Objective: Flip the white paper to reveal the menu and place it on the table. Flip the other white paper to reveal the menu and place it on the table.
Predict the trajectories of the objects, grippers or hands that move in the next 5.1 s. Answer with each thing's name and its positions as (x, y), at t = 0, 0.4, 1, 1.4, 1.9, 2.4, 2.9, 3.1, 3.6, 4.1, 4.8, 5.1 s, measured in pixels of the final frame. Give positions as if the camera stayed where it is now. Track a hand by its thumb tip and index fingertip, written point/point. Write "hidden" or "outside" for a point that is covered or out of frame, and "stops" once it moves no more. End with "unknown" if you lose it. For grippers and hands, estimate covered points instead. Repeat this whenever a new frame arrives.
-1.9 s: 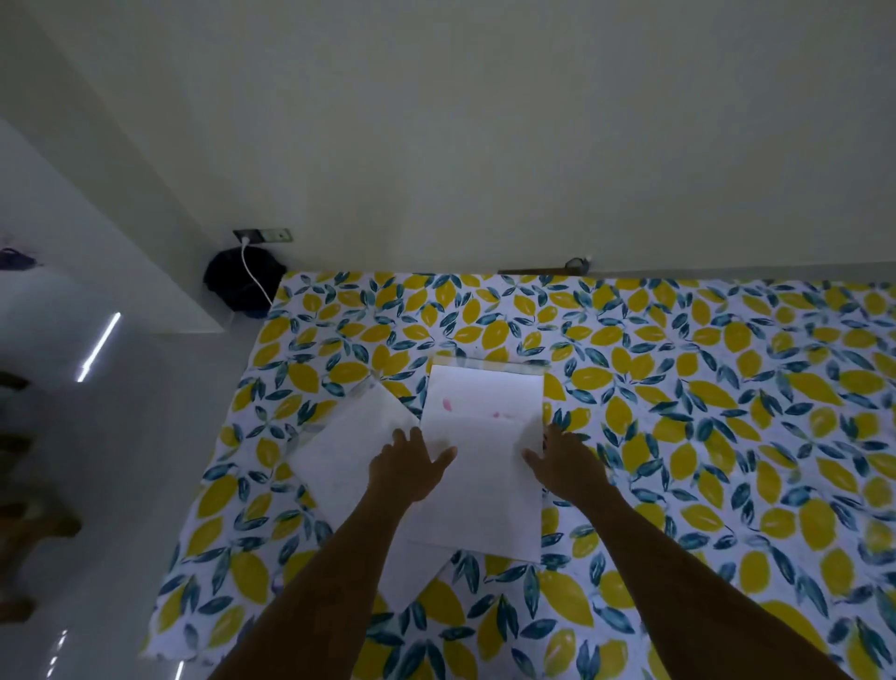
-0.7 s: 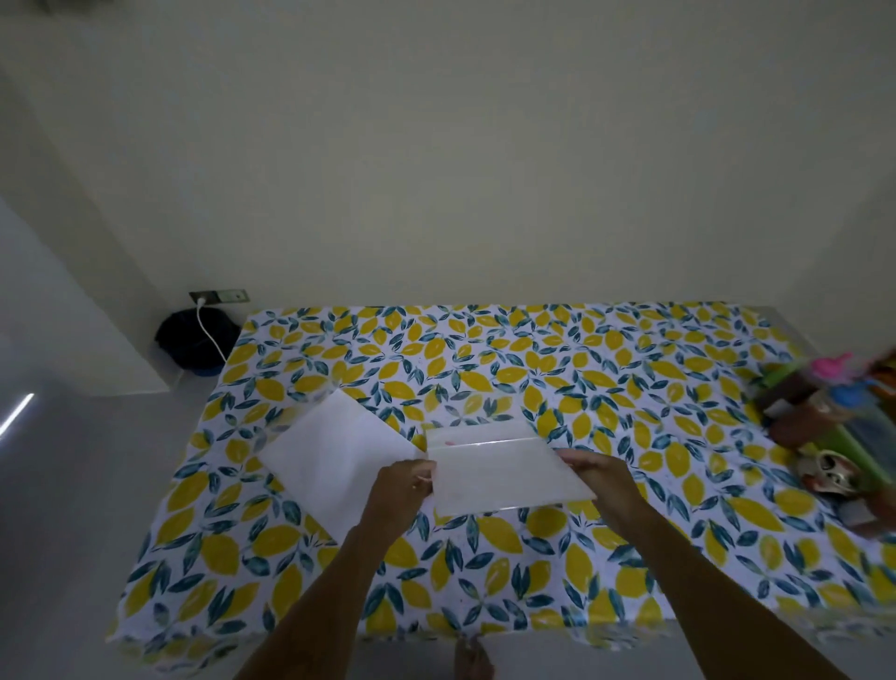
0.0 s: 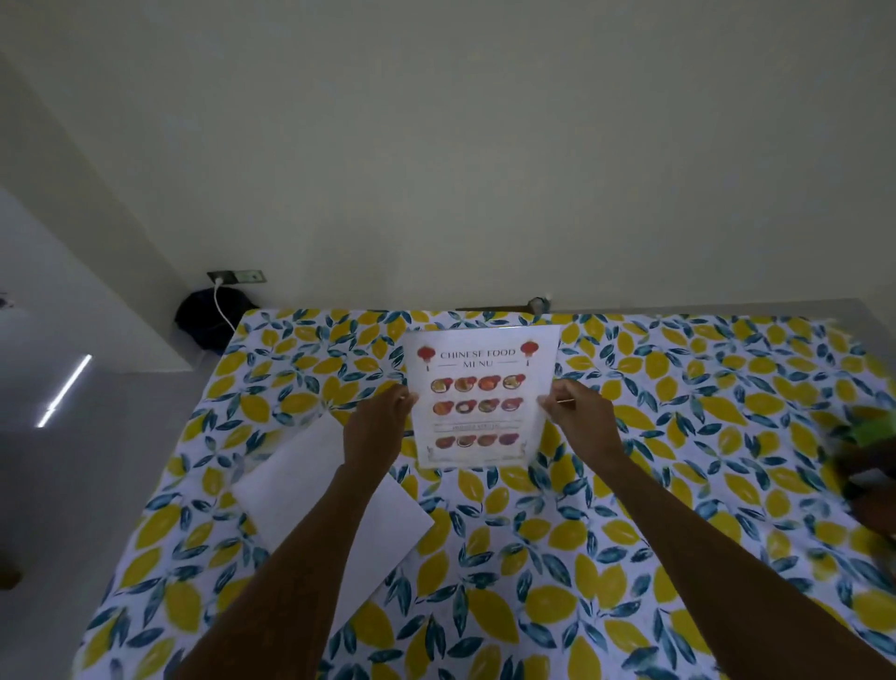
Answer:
Thai food menu in clear stand: (329, 512) (329, 512) (329, 512) (329, 512) (324, 510) (320, 530) (290, 570) (291, 540) (297, 427) (306, 408) stops
left hand: (409, 395)/(404, 406) (410, 393)/(407, 403) (353, 467)/(346, 454) (269, 546)/(263, 538) (272, 534)/(260, 536) (223, 558)/(246, 541) (190, 577)/(212, 555) (186, 545)/(212, 523) (227, 427)/(210, 448) (240, 409)/(238, 419) (236, 406)/(225, 430) (236, 408)/(228, 429)
right hand: (541, 399)/(549, 406) (538, 401)/(550, 404) (479, 466)/(504, 437) (372, 510)/(388, 469) (380, 502)/(381, 471) (391, 519)/(377, 502) (356, 586)/(353, 558) (354, 551)/(352, 532) (358, 418)/(364, 433) (365, 401)/(369, 409) stops

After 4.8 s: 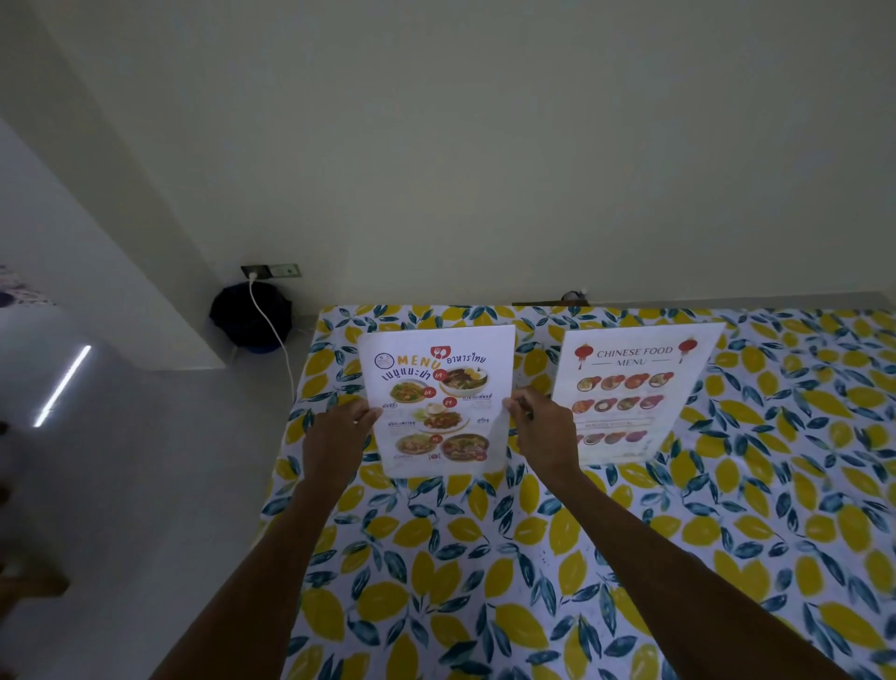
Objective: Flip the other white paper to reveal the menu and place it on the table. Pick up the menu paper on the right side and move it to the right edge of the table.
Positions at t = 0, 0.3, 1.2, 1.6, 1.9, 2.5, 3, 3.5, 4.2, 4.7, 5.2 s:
Chinese food menu in clear stand: (620, 400) (620, 400) (620, 400) (620, 400) (620, 400) (632, 401) (769, 360) outside outside outside outside
left hand: (375, 407)/(363, 432) (376, 408)/(368, 431) (469, 505)/(435, 459) (552, 510)/(510, 458) (579, 458)/(535, 422) (575, 419)/(554, 405) (698, 367)/(688, 357) (891, 302)/(879, 294) outside outside/(880, 286) outside/(872, 279)
right hand: (510, 399)/(514, 408) (511, 399)/(514, 406) (563, 518)/(571, 473) (655, 527)/(665, 470) (686, 461)/(702, 419) (694, 422)/(709, 430) (847, 396)/(856, 407) outside outside outside outside

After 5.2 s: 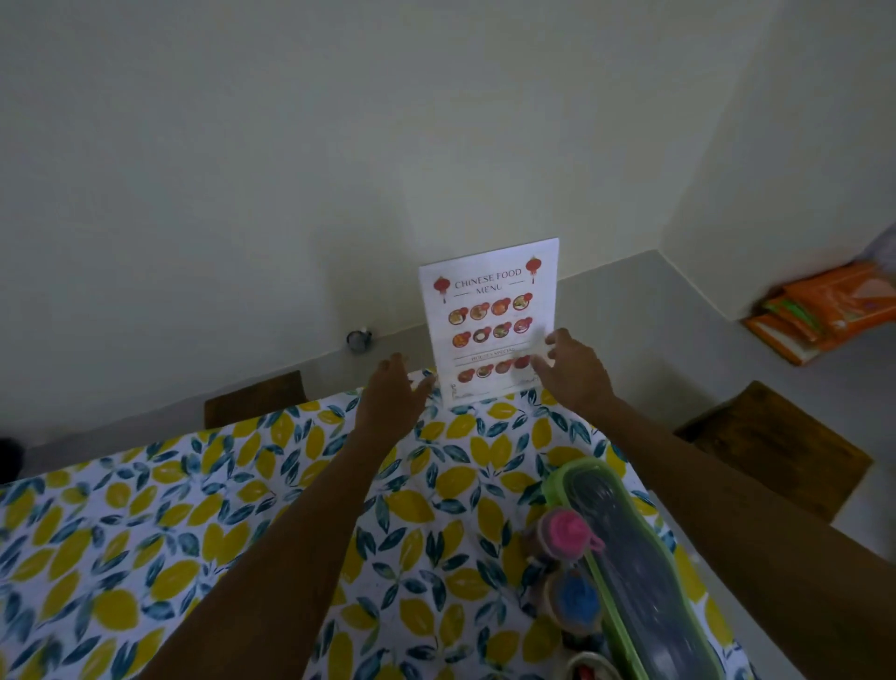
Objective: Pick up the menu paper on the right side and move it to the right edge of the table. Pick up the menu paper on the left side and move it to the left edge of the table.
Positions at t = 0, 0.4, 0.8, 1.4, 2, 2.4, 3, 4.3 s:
left hand: (432, 377)/(402, 359) (327, 495)/(300, 452) outside outside outside outside outside outside
right hand: (530, 357)/(549, 346) (399, 470)/(416, 421) outside/(74, 665) outside outside outside outside outside

